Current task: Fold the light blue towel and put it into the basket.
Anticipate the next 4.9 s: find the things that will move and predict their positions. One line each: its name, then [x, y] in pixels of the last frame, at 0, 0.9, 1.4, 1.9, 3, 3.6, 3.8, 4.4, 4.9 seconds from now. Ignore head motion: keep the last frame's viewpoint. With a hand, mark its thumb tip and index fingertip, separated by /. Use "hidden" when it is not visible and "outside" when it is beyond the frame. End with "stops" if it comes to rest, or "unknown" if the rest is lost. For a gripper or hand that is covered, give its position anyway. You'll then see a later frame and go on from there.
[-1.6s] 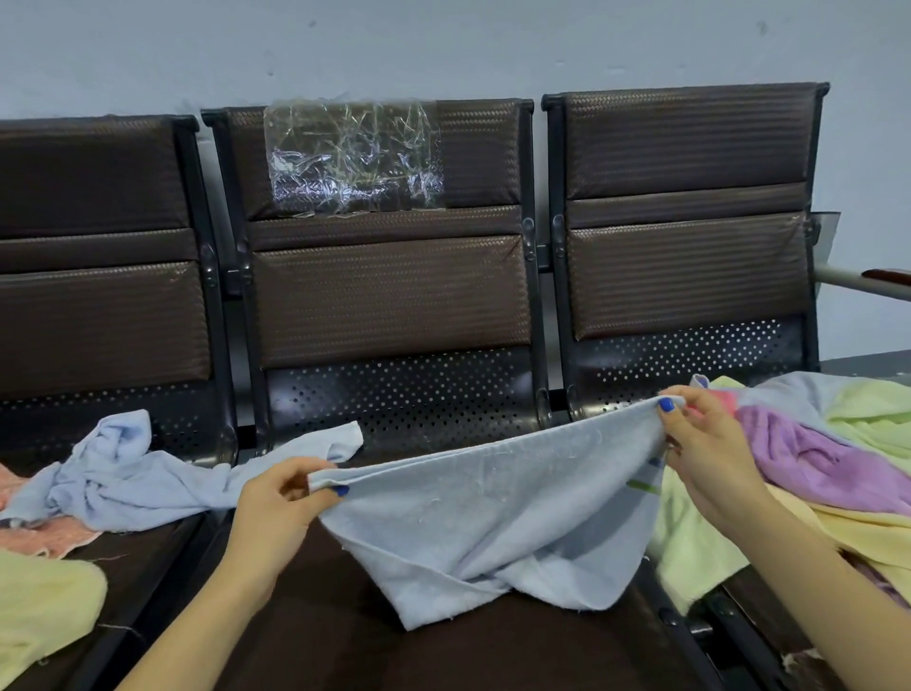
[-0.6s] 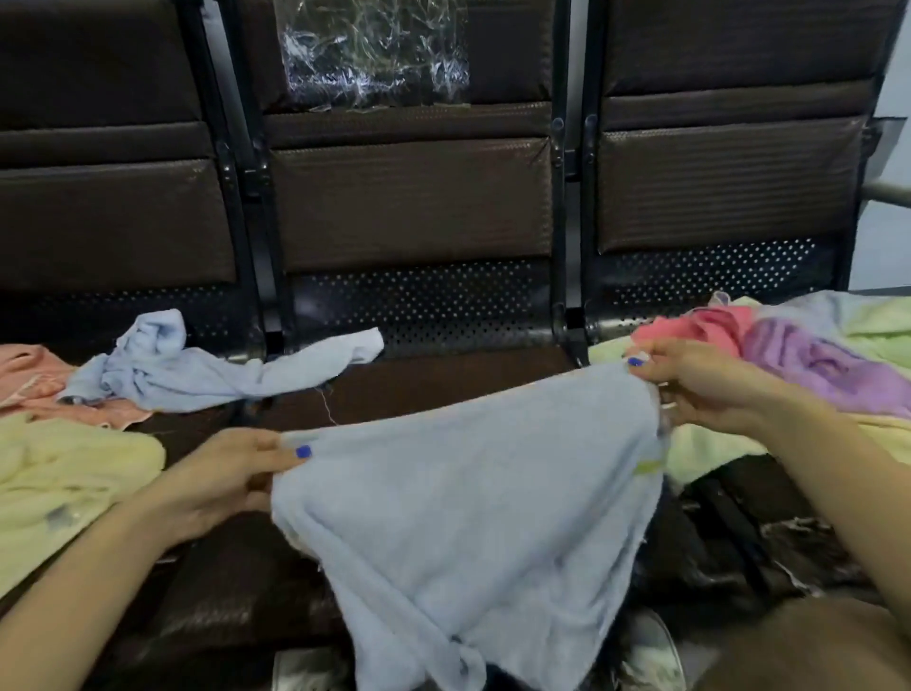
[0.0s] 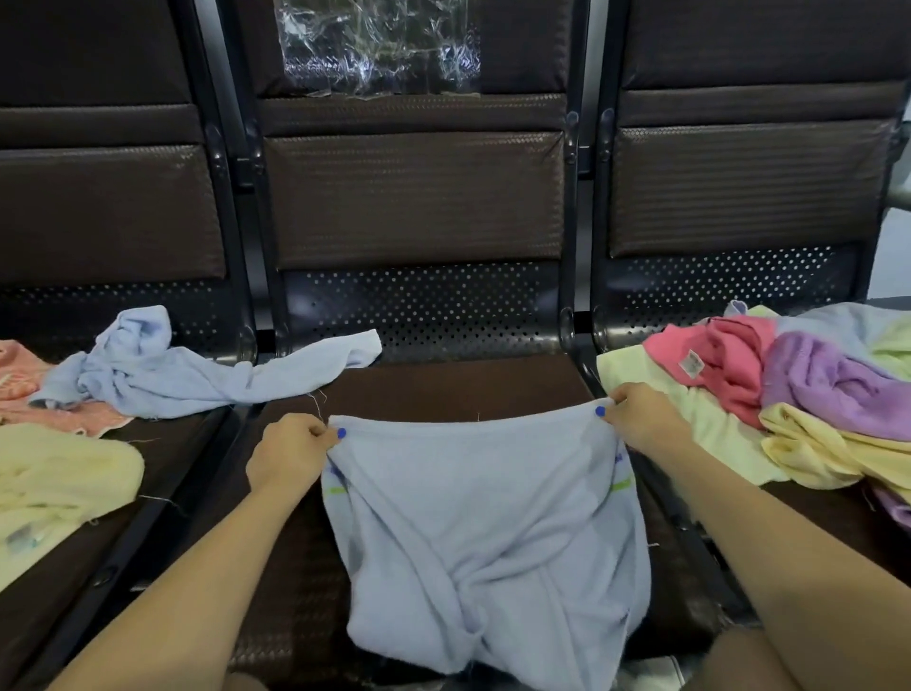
light blue striped towel: [484, 539] [481, 504] [486, 500] [512, 489] [485, 559] [484, 541] [482, 533] [487, 561] [487, 549]
left hand: [340, 424]/[330, 446] [365, 398]/[367, 384] [453, 568]/[438, 541] [260, 433]/[267, 433] [316, 630]/[256, 644] [295, 582]/[298, 578] [289, 635]/[292, 634] [326, 645]/[307, 682] [436, 506]/[437, 468]
right hand: [604, 406]/[606, 410] [562, 402]/[569, 399] [520, 551]/[557, 549] [670, 444]/[675, 443] [666, 576]/[702, 621] [667, 543]/[659, 559] [660, 534]/[672, 537] [620, 509]/[648, 506] [498, 548]/[484, 491]

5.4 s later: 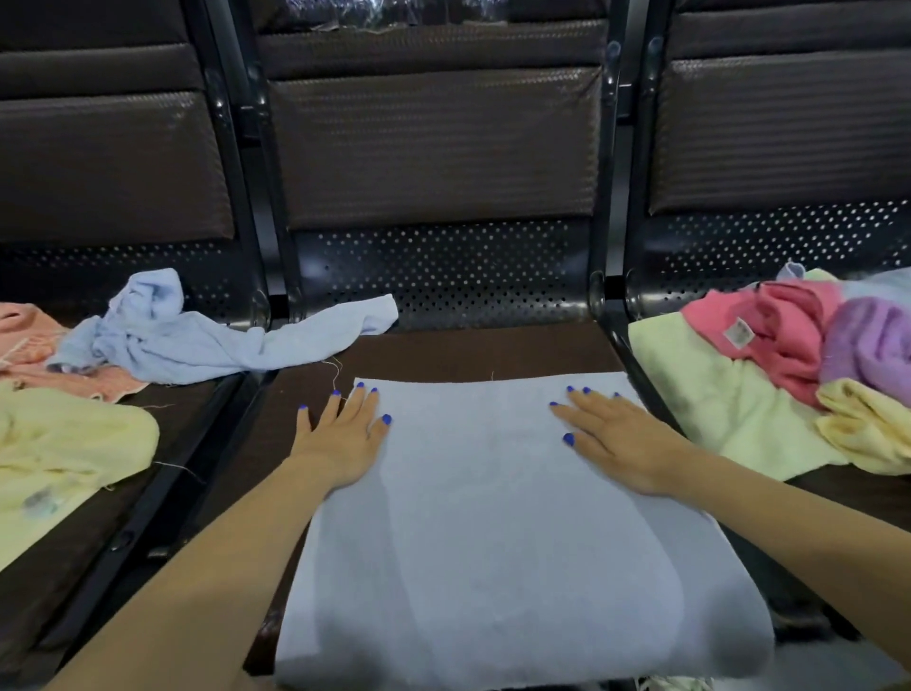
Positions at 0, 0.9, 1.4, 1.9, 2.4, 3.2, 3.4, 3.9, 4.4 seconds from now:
light blue striped towel: [505, 530] [505, 530] [505, 530] [511, 539] [506, 509] [497, 443] [498, 446] [501, 446] [515, 449]
left hand: [384, 415]/[375, 386] [355, 681]/[405, 657] [320, 675]/[329, 667] [324, 652]/[329, 624] [305, 599]/[295, 589] [372, 393]/[367, 412] [367, 412]/[351, 421] [344, 399]/[341, 387] [408, 393]/[398, 387]
right hand: [561, 432]/[555, 399] [661, 651]/[580, 626] [659, 644]/[580, 633] [717, 659]/[618, 608] [723, 622]/[755, 648] [615, 401]/[625, 402] [633, 405]/[654, 404] [636, 399]/[647, 404] [616, 410]/[647, 412]

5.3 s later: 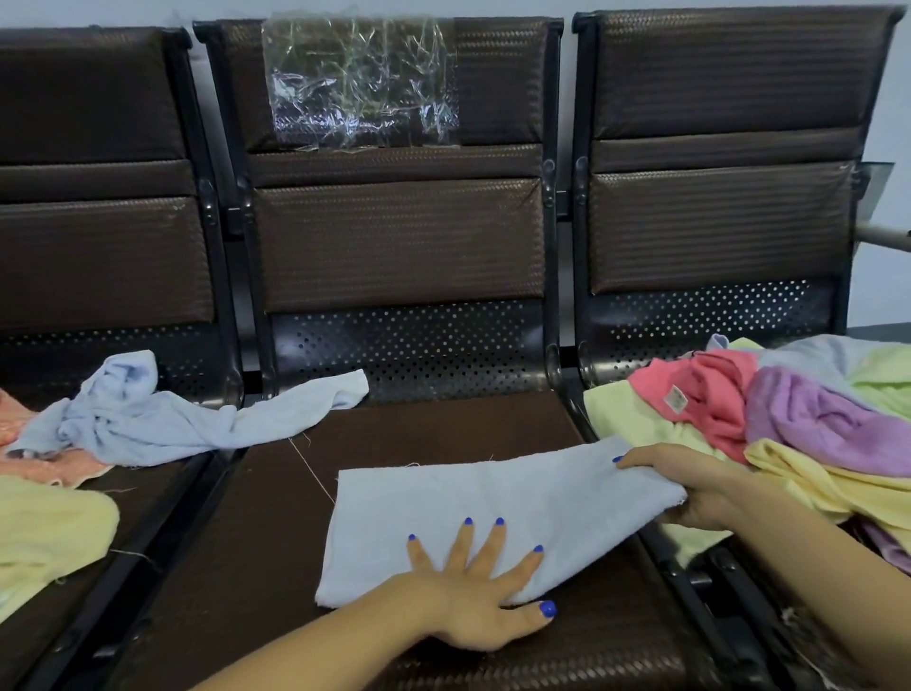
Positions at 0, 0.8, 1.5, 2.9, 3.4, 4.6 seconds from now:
light blue striped towel: [491, 520] [472, 524] [417, 525] [415, 532] [411, 484] [450, 547]
left hand: [551, 607]/[541, 552] [334, 539]/[326, 532] [329, 492]/[327, 525] [370, 510]/[344, 527] [371, 478]/[333, 434] [404, 556]/[388, 541]
right hand: [618, 470]/[608, 475] [545, 428]/[539, 427] [325, 530]/[333, 533] [472, 492]/[489, 472] [452, 453]/[449, 453] [488, 516]/[501, 513]

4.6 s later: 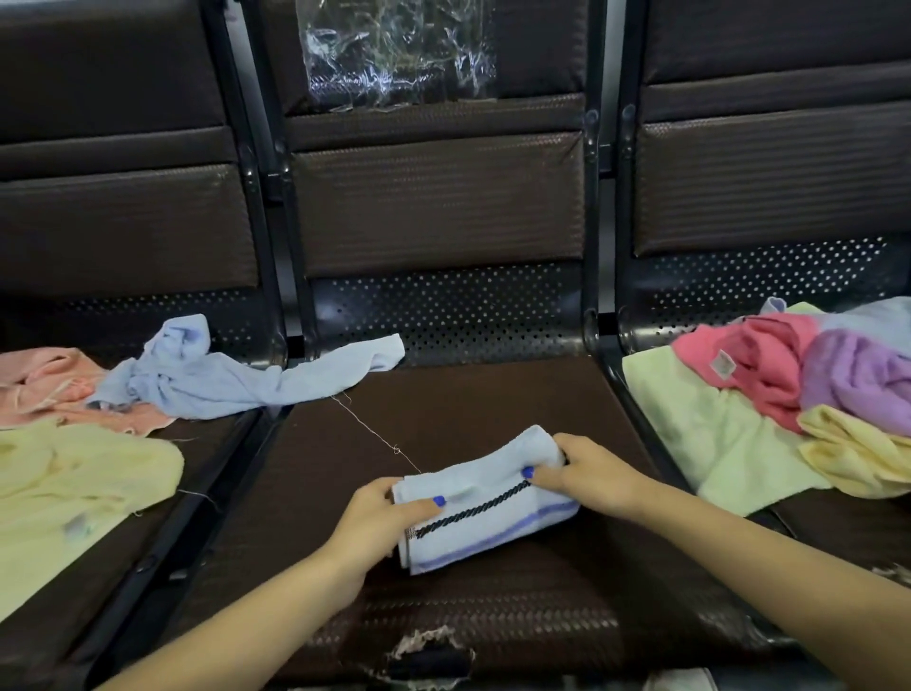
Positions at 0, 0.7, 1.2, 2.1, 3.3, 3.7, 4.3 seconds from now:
light blue striped towel: [484, 502] [481, 508] [481, 509] [641, 489] [699, 446] [628, 442] [557, 382]
left hand: [440, 505]/[426, 491] [439, 479]/[402, 506] [445, 480]/[462, 474] [638, 483]/[589, 476] [707, 441]/[685, 386] [666, 416]/[612, 350] [592, 411]/[544, 333]
right hand: [522, 472]/[535, 470] [509, 451]/[540, 469] [502, 475]/[528, 467] [631, 412]/[613, 380] [686, 371]/[646, 375] [658, 392]/[587, 358] [561, 433]/[529, 388]

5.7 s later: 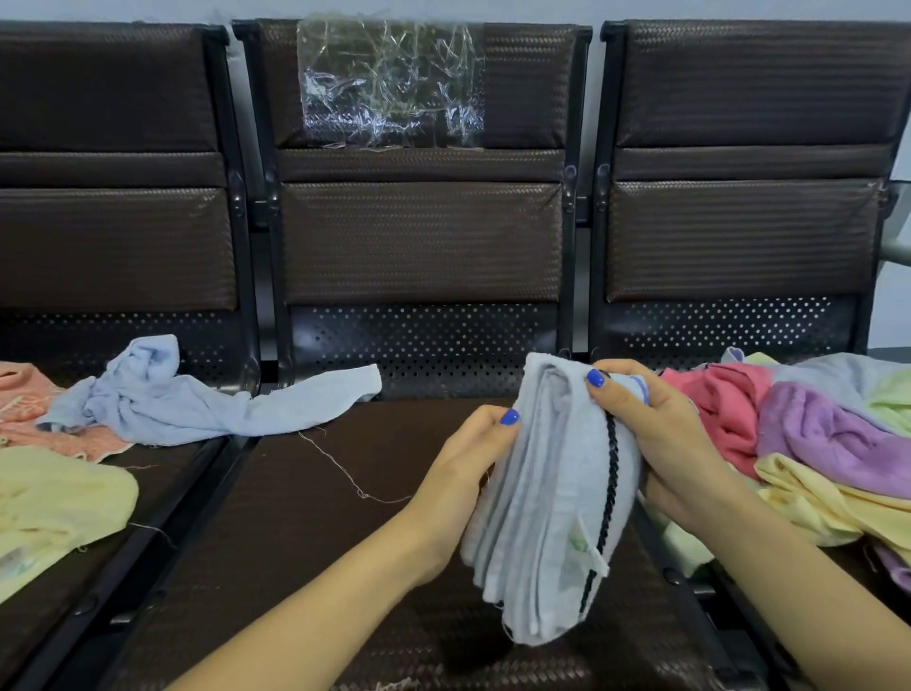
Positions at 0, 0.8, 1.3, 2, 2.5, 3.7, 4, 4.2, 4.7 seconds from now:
light blue striped towel: [558, 496] [586, 502] [585, 498] [594, 510] [576, 498] [588, 473] [841, 411] outside outside
left hand: [536, 415]/[547, 431] [590, 454]/[606, 459] [573, 494]/[598, 462] [604, 565]/[601, 462] [616, 503]/[583, 489] [594, 483]/[593, 447] [815, 449]/[782, 392] outside outside
right hand: [600, 397]/[581, 382] [580, 373]/[578, 373] [585, 380]/[585, 380] [585, 410]/[606, 430] [591, 386]/[612, 385] [572, 461]/[559, 450] [775, 409]/[732, 396] outside outside

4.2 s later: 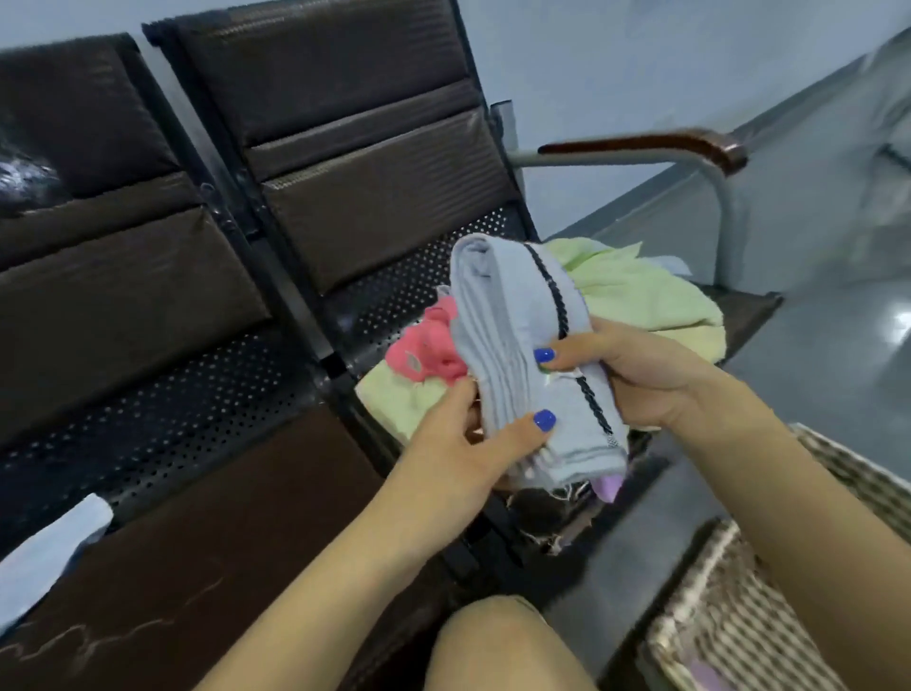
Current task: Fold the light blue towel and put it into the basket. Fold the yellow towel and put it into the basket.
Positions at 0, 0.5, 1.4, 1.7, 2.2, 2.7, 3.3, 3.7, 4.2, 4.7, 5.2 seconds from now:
light blue striped towel: [534, 363] outside [793, 672] outside [750, 677] outside hidden hidden hidden hidden hidden
pale yellow towel: outside outside outside outside outside outside outside outside hidden outside [115, 685]
left hand: [569, 427]/[542, 378] [796, 597]/[770, 534] [786, 572]/[772, 523] [763, 573]/[746, 518] [726, 571]/[710, 523] [619, 489]/[621, 459] outside outside outside [1, 579]/[35, 562] [224, 637]/[241, 605]
right hand: [524, 386]/[494, 356] [890, 650]/[868, 586] [787, 687]/[766, 651] outside outside/[766, 661] [762, 558]/[765, 522] outside outside outside [61, 599]/outside [339, 462]/[347, 442]

